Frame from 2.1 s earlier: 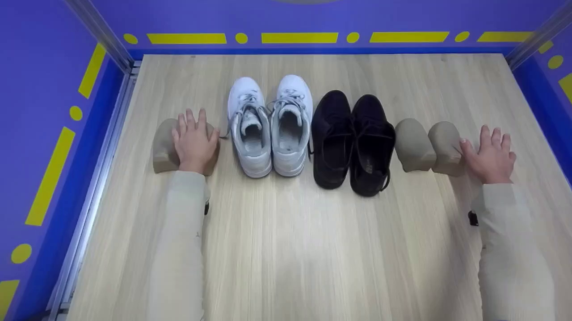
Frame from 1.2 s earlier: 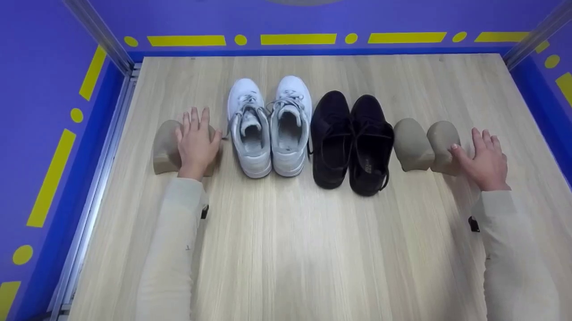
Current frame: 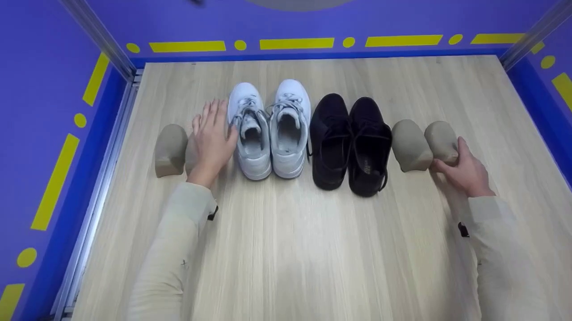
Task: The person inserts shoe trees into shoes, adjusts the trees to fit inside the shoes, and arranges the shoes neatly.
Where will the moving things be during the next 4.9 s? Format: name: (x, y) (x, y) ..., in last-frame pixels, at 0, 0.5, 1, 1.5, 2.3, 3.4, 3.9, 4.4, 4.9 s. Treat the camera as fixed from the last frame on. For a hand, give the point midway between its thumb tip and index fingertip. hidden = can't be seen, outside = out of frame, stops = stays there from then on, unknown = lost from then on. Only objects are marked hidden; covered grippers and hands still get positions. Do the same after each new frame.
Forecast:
left hand: (234, 116) (253, 118) (264, 124) (272, 129) (289, 136) (301, 143) (310, 146) (319, 148) (325, 149)

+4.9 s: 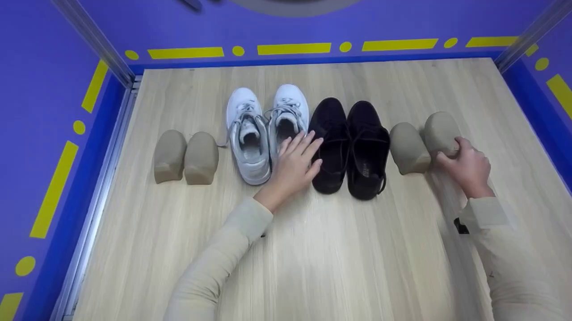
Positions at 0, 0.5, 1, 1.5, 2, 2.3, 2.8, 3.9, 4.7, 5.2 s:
beige shoe tree: (442, 136) (443, 135) (443, 134) (439, 132) (436, 131) (433, 132) (429, 133) (423, 134) (417, 136) (413, 137)
left hand: (324, 153) (331, 153) (336, 153) (338, 154) stops
right hand: (451, 150) (454, 149) (454, 149) (452, 147) (447, 147) (445, 147) (442, 147) (436, 148) (429, 149) (426, 150)

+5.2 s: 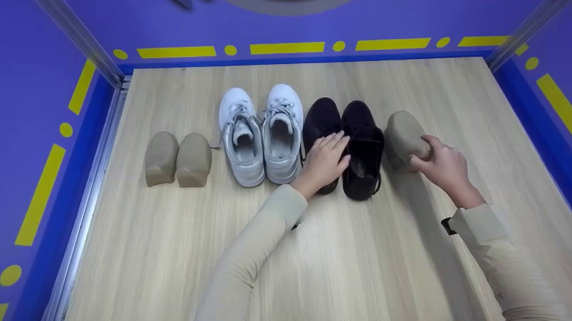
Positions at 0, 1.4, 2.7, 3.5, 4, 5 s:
beige shoe tree: (408, 137) (404, 138) (395, 141) (390, 147) (388, 152) (382, 163)
left hand: (351, 150) (357, 146) (358, 144) (362, 142) stops
right hand: (421, 150) (417, 152) (408, 156) (405, 163) (403, 167) (398, 176)

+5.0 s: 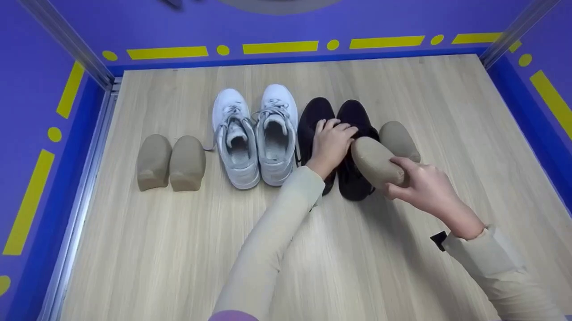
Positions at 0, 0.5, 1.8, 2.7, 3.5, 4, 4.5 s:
beige shoe tree: (377, 163) (376, 164) (368, 161) (365, 161) (361, 160) stops
right hand: (394, 176) (392, 178) (379, 170) (376, 167) (372, 164) stops

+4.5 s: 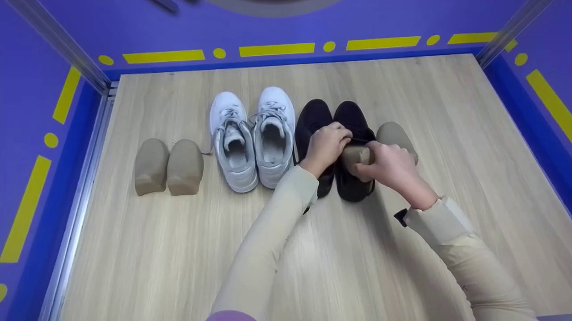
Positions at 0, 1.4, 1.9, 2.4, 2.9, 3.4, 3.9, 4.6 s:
right hand: (366, 165) (360, 157) stops

